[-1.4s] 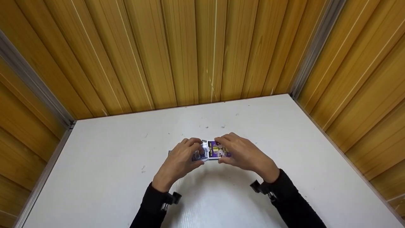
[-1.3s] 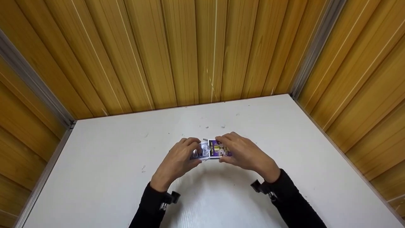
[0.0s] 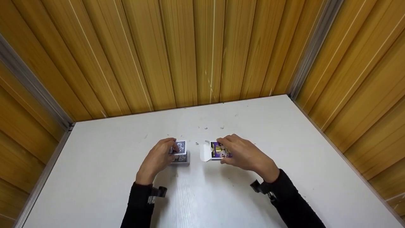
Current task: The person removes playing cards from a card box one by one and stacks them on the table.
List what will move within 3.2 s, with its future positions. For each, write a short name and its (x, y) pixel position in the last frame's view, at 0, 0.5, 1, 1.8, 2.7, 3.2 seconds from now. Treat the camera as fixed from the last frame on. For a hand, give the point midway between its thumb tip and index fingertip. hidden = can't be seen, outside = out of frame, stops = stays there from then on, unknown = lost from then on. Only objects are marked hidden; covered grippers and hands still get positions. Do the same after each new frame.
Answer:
blue-backed playing card: (177, 148) (178, 153) (178, 155) stops
left hand: (178, 158) (181, 161) (180, 163) (179, 163) (178, 146) (171, 142)

